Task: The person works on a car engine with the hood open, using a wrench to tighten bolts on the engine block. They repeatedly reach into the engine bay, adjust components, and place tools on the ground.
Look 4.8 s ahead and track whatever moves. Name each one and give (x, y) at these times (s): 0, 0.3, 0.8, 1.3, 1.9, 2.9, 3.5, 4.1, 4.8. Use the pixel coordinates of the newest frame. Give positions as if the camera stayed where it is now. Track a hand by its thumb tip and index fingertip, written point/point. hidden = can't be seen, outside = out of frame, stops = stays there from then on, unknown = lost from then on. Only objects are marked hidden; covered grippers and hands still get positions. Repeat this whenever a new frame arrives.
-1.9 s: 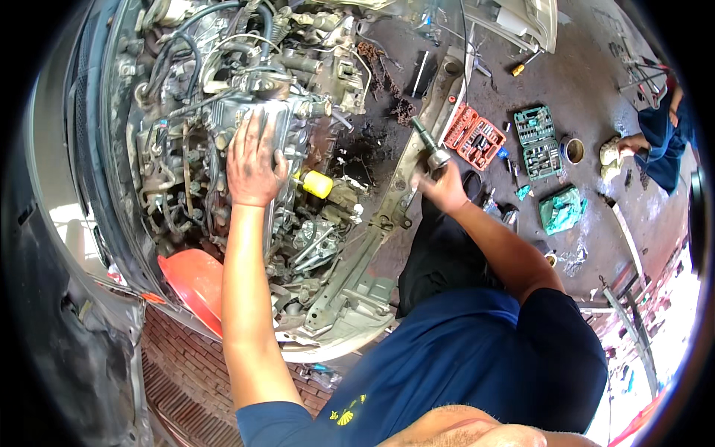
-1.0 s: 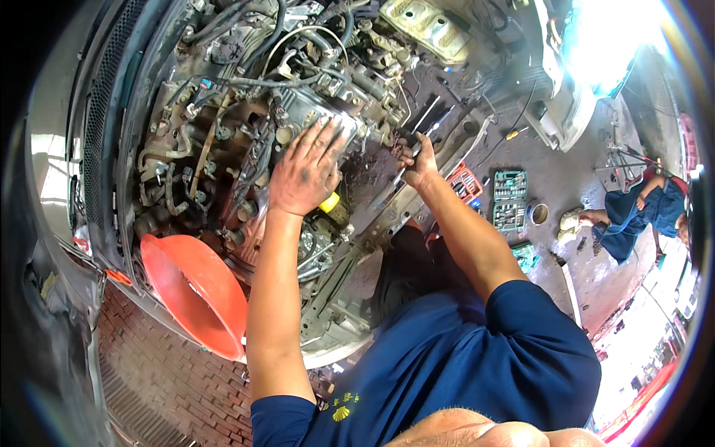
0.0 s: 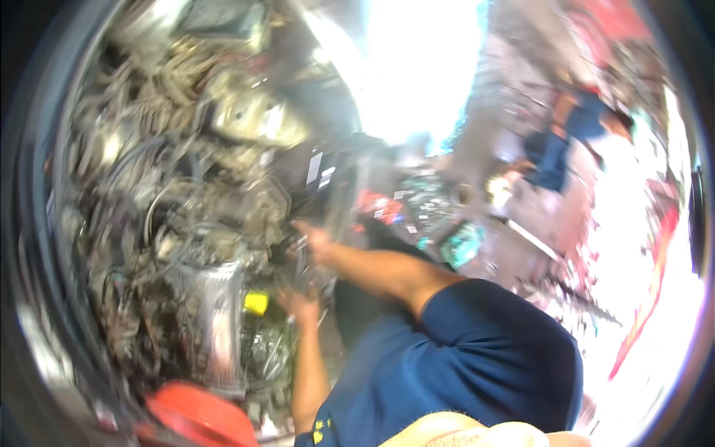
chrome ratchet wrench with black grip: (302, 266) (299, 256) (287, 247) (275, 239) (289, 242) (294, 242) (296, 244) (303, 249) (297, 257)
left hand: (310, 281)/(280, 273) (306, 276)/(298, 282) (293, 267)/(280, 280) (280, 263)/(273, 269) (296, 266)/(291, 276) (291, 253)/(296, 277) (293, 256)/(297, 277) (298, 263)/(304, 281) (294, 267)/(299, 286)
right hand: (298, 222)/(295, 225) (292, 218)/(305, 225) (406, 229)/(408, 231) (444, 250)/(444, 248) (436, 241)/(440, 238) (450, 242)/(454, 241) (438, 249)/(441, 242) (317, 236)/(332, 209) (290, 228)/(285, 216)

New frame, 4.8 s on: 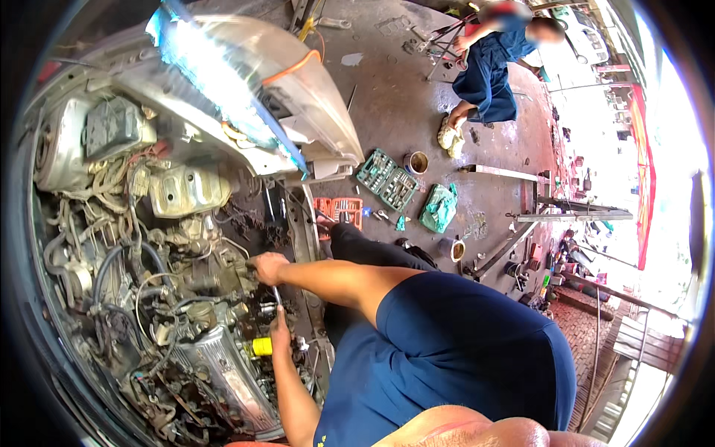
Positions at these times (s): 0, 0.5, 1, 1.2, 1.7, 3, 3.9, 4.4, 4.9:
left hand: (278, 306)/(292, 320) (274, 305)/(287, 322) (276, 306)/(289, 323) (294, 304)/(300, 311) (302, 312)/(299, 312) (282, 314)/(286, 318) (302, 303)/(299, 303) (288, 312)/(294, 314) (288, 309)/(294, 318)
right hand: (258, 275)/(251, 266) (256, 273)/(251, 268) (256, 276)/(250, 267) (274, 274)/(267, 267) (264, 280)/(257, 271) (256, 277)/(253, 270) (258, 266)/(254, 259) stops

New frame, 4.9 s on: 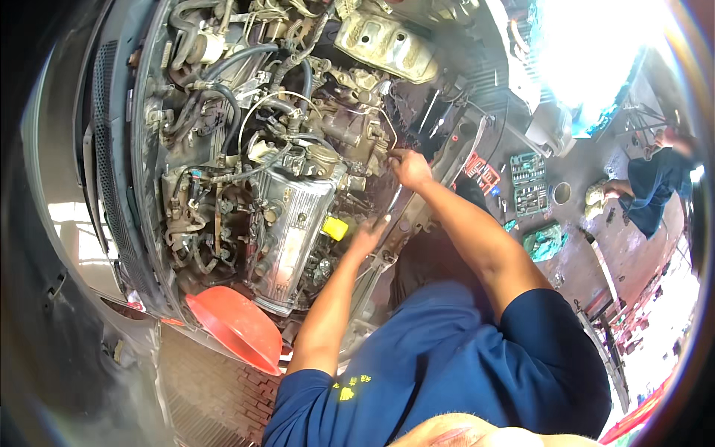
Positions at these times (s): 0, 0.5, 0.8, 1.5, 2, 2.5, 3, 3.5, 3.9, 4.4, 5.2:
chrome ratchet wrench with black grip: (394, 199) (429, 186) (448, 158) (470, 158) (423, 82) (399, 37) (388, 49) stops
left hand: (390, 217)/(385, 228) (421, 207)/(411, 206) (432, 195)/(434, 179) (334, 208)/(331, 192) (323, 234)/(325, 213) (320, 245)/(326, 223) (314, 246)/(323, 224) (313, 230)/(319, 210) (313, 227)/(317, 206) (313, 229)/(319, 205) (317, 231)/(325, 209)
right hand: (393, 161)/(393, 155) (417, 167)/(421, 175) (418, 172)/(428, 168) (466, 184)/(457, 183) (438, 109)/(451, 99) (414, 62)/(423, 42) (425, 164)/(422, 148) (530, 237)/(533, 232) (538, 286)/(538, 286) (530, 228)/(529, 223) (446, 195)/(447, 180)

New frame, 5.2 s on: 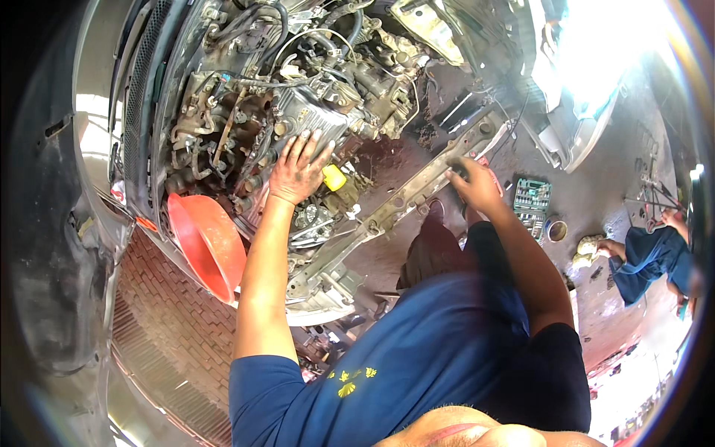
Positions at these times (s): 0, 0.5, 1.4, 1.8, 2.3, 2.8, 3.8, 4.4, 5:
left hand: (317, 163)/(333, 143) (324, 166)/(337, 145) (324, 165)/(338, 147) (324, 165)/(338, 146) (328, 165)/(340, 144) (331, 168)/(341, 143) (328, 161)/(341, 143) stops
right hand: (450, 173)/(455, 161) (398, 65)/(420, 40) (410, 62)/(410, 51) (405, 62)/(408, 55) (406, 57)/(412, 57) (404, 48)/(411, 60) (406, 50)/(414, 57) (370, 4)/(375, 4) (369, 7)/(373, 7)

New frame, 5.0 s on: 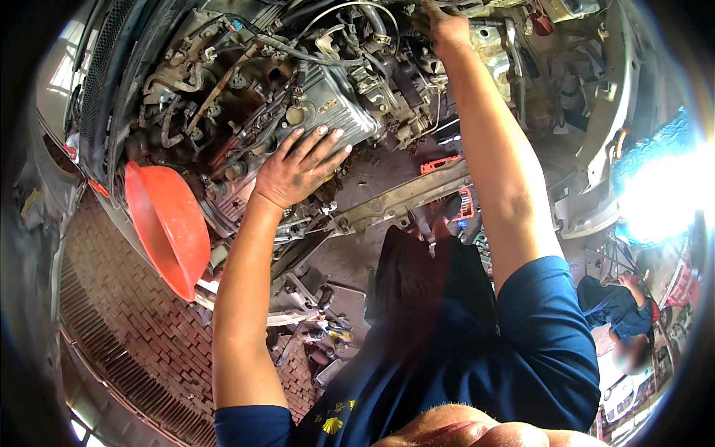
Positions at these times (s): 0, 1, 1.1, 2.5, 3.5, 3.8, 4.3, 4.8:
left hand: (329, 158)/(354, 145) (332, 162)/(354, 144) (331, 162)/(354, 144) (328, 158)/(353, 143) (456, 319)/(457, 310) (435, 308)/(440, 293) (311, 177)/(333, 148) (311, 186)/(336, 157)
right hand: (437, 0)/(439, 1) (402, 1)/(394, 9) outside/(391, 1) (386, 37)/(417, 52) (424, 168)/(441, 166) (418, 149)/(436, 148) (397, 46)/(418, 43) (374, 31)/(399, 30)

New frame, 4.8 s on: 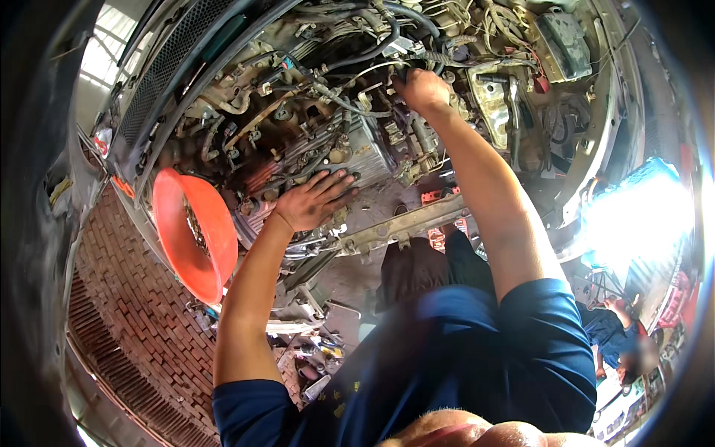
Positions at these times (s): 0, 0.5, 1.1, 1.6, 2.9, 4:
white sleeved sensor cable: (380, 66) (379, 67) (380, 68) (377, 70) (415, 62) (501, 138)
right hand: (391, 81)/(411, 81) (394, 80)/(413, 79) (395, 82)/(417, 81) (397, 82)/(417, 78) (433, 84)/(448, 62) (487, 149)/(491, 140)

